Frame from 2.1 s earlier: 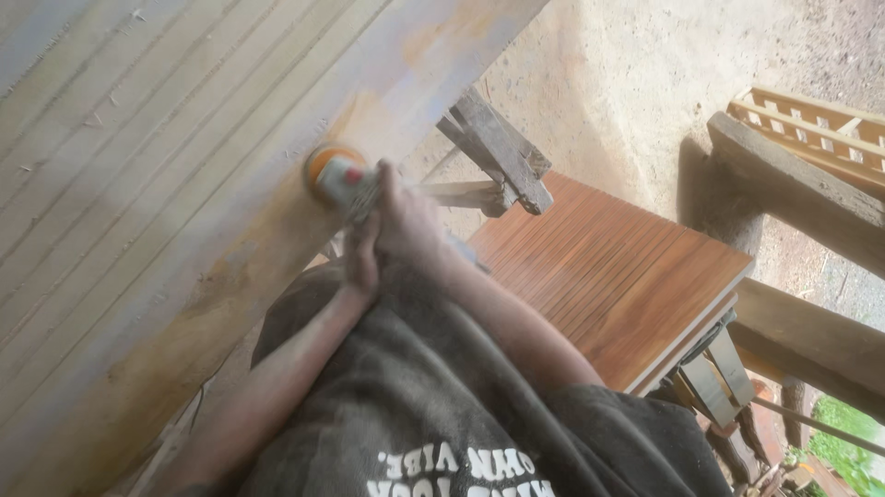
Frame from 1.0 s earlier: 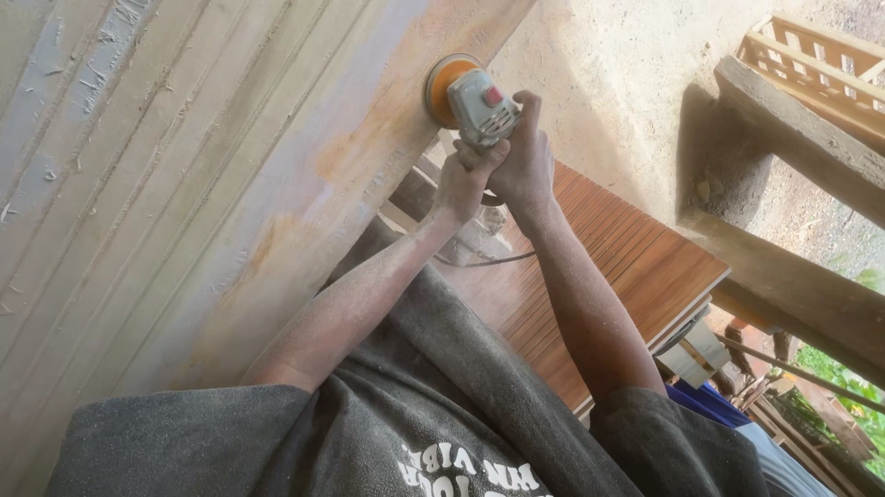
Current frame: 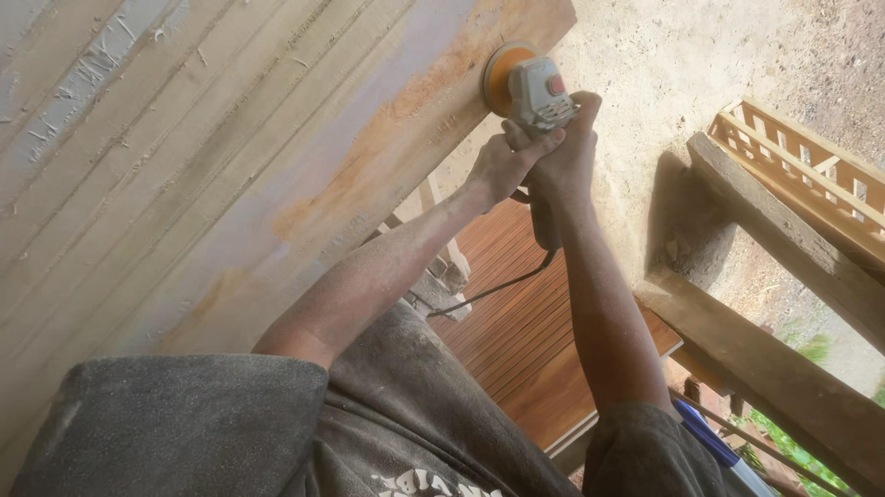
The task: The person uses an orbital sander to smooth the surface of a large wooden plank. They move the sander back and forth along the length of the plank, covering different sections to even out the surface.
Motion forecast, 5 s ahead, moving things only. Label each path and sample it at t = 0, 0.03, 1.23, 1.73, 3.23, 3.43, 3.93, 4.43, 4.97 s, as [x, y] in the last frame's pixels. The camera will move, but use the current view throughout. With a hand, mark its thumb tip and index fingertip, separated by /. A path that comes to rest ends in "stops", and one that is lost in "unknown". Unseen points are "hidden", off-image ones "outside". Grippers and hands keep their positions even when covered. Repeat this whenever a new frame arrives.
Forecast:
grey corded sander with orange disc: [539, 98] [543, 93] [532, 109] [346, 201] [541, 69] [589, 19] [619, 4] outside outside
left hand: [559, 136]/[537, 145] [564, 133]/[542, 143] [552, 148]/[542, 145] [377, 238]/[362, 187] [570, 100]/[559, 86] [611, 54]/[586, 36] [640, 30]/[613, 30] [676, 17]/[645, 3] [689, 17]/[643, 13]
right hand: [508, 120]/[562, 101] [512, 116]/[566, 98] [499, 138]/[559, 110] [380, 235]/[382, 170] [529, 109]/[581, 62] [562, 50]/[616, 24] [589, 23]/[637, 22] [621, 8]/[676, 2] outside

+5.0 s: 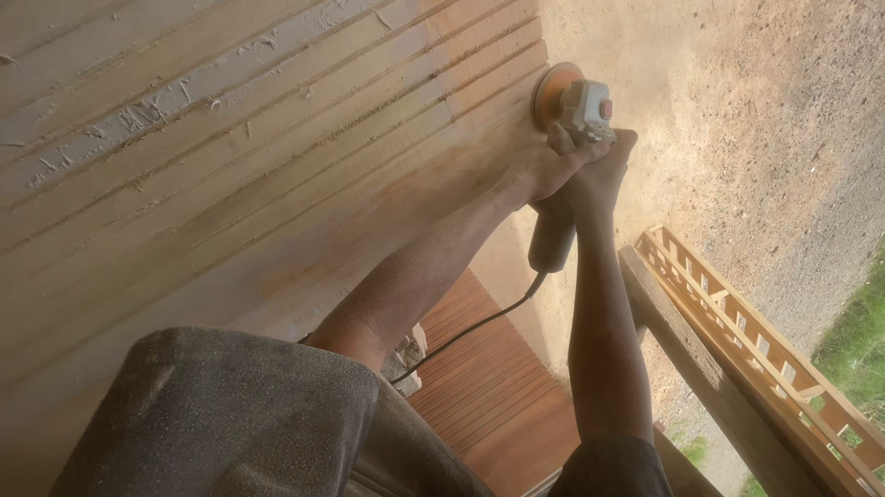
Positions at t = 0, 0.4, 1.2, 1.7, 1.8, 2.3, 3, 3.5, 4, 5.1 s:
grey corded sander with orange disc: [585, 116] [456, 218] [518, 163] [597, 154] [595, 153] [538, 182] [491, 203] [516, 171] [534, 147] [496, 157]
left hand: [600, 150]/[565, 134] [484, 251]/[483, 228] [541, 201]/[533, 177] [609, 178]/[581, 170] [603, 185]/[578, 176] [550, 220]/[538, 206] [504, 238]/[501, 219] [525, 207]/[517, 196] [538, 182]/[533, 182] [502, 189]/[487, 185]
right hand: [548, 120]/[597, 125] [435, 248]/[493, 208] [501, 184]/[546, 175] [577, 154]/[612, 166] [570, 157]/[606, 170] [520, 200]/[564, 190] [471, 227]/[527, 195] [487, 195]/[535, 185] [502, 167]/[548, 167] [467, 177]/[514, 175]

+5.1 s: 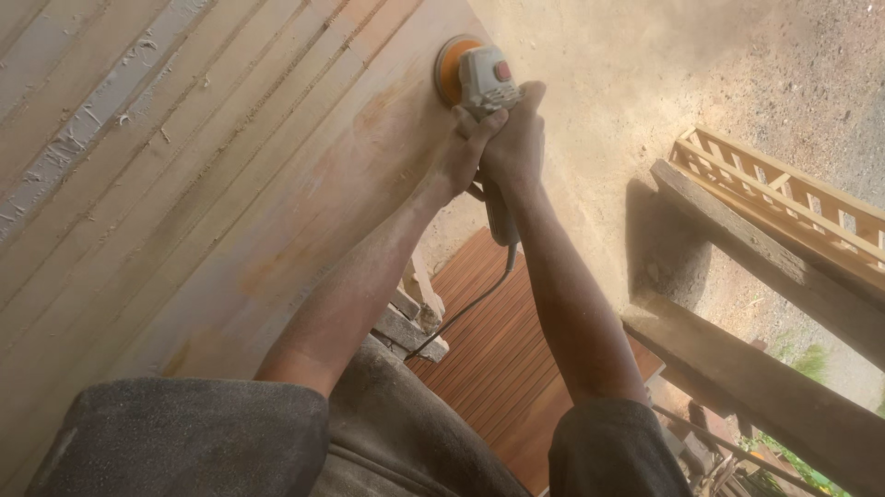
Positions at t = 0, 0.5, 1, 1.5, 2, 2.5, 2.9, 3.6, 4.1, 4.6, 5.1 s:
grey corded sander with orange disc: [487, 81] [517, 130] [460, 199] [550, 136] [490, 167] [502, 133] [400, 194] [528, 133] [370, 229] [325, 244] [275, 263]
left hand: [498, 116]/[488, 120] [534, 169]/[533, 166] [485, 232]/[492, 213] [567, 180]/[556, 182] [506, 207]/[511, 192] [514, 168]/[514, 160] [422, 236]/[424, 194] [536, 170]/[533, 152] [398, 255]/[404, 220] [357, 266]/[373, 233] [312, 275]/[336, 240]
right hand: [457, 112]/[511, 98] [492, 161]/[548, 135] [446, 232]/[495, 189] [523, 160]/[571, 147] [465, 201]/[519, 164] [474, 157]/[527, 136] [400, 230]/[441, 177] [493, 163]/[547, 150] [354, 280]/[402, 221] [315, 299]/[343, 233] [275, 312]/[287, 244]

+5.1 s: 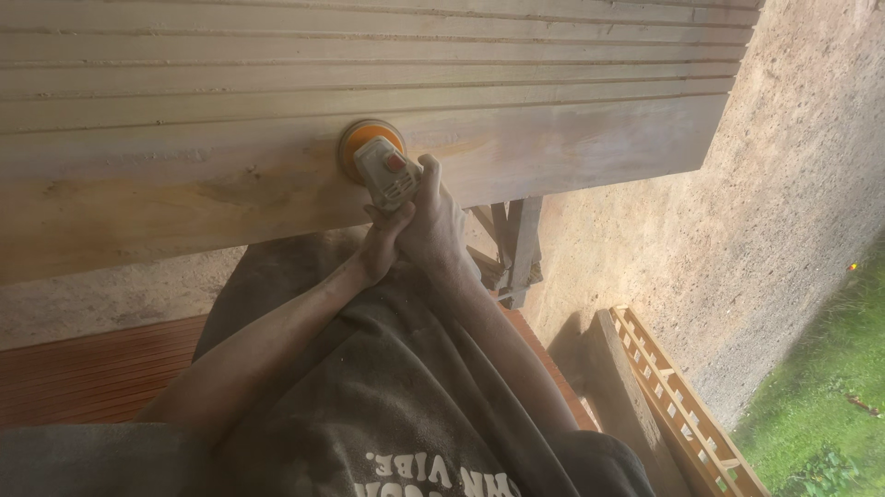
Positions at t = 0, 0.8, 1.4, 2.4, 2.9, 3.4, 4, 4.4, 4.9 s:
grey corded sander with orange disc: [386, 173] [510, 152] [646, 321] [487, 206] [550, 174] [373, 199] [521, 162] [569, 160] [405, 194]
left hand: [405, 201]/[421, 195] [521, 181]/[519, 180] [432, 253]/[417, 258] [497, 235]/[485, 247] [557, 208]/[526, 212] [397, 232]/[407, 229] [530, 197]/[527, 207] [571, 191]/[546, 174] [416, 230]/[425, 219]
right hand: [367, 207]/[423, 157] [477, 170]/[534, 156] [620, 319]/[672, 323] [457, 224]/[514, 201] [515, 186]/[563, 183] [364, 232]/[411, 185] [492, 184]/[545, 168] [535, 170]/[582, 169] [389, 230]/[443, 192]

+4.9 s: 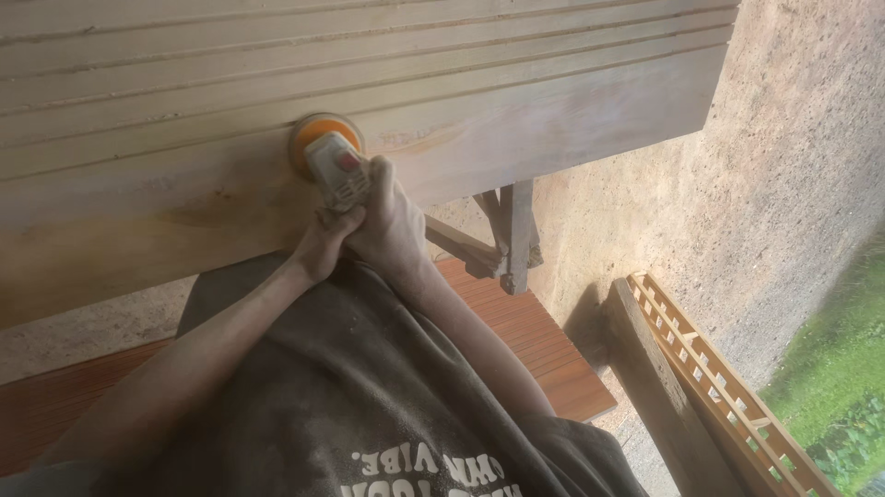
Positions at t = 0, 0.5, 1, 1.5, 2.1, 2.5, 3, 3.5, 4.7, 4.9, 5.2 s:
grey corded sander with orange disc: [337, 170] [432, 150] [506, 152] [366, 207] [196, 237] [331, 199] [355, 161] [103, 191] [149, 73] [168, 103] [278, 111]
left hand: [359, 209]/[371, 197] [447, 191]/[458, 188] [512, 197]/[487, 205] [396, 247]/[410, 242] [252, 263]/[270, 234] [355, 241]/[377, 225] [378, 208]/[397, 178] [157, 208]/[195, 185] [134, 68]/[208, 84] [83, 2]/[164, 15] [305, 155]/[329, 150]
right hand: [321, 212]/[375, 162] [399, 183]/[459, 148] [467, 171]/[521, 168] [323, 246]/[386, 201] [192, 279]/[216, 214] [292, 237]/[346, 198] [315, 192]/[377, 169] [67, 256]/[102, 177] [77, 73]/[141, 18] [87, 89]/[164, 41] [233, 146]/[311, 127]

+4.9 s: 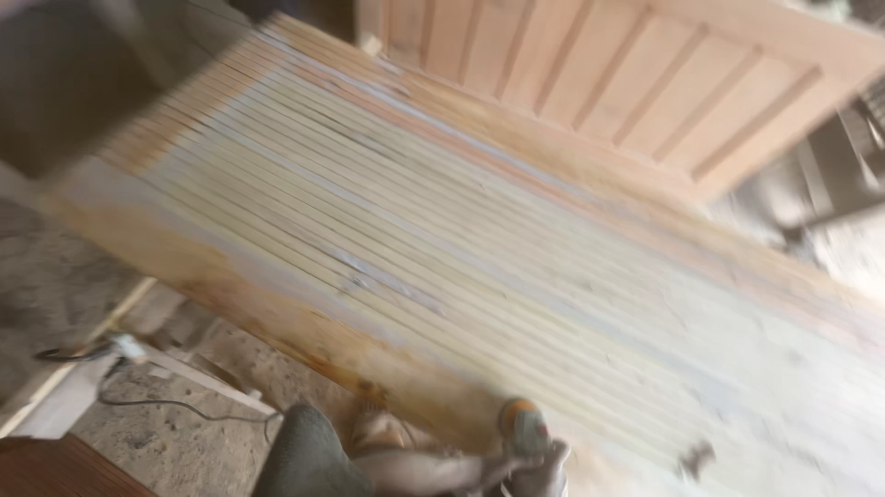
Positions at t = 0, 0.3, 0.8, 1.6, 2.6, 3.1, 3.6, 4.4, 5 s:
grey corded sander with orange disc: [527, 433] [573, 473] [453, 461] outside outside [400, 410] [470, 453] outside outside
left hand: [544, 392]/[541, 397] outside outside/[461, 496] outside outside [403, 449]/[419, 452] [469, 492]/outside outside outside
right hand: [506, 410]/[546, 412] [545, 475]/[588, 495] [429, 477]/[483, 465] outside outside [374, 434]/[429, 413] [435, 460]/[493, 459] outside outside

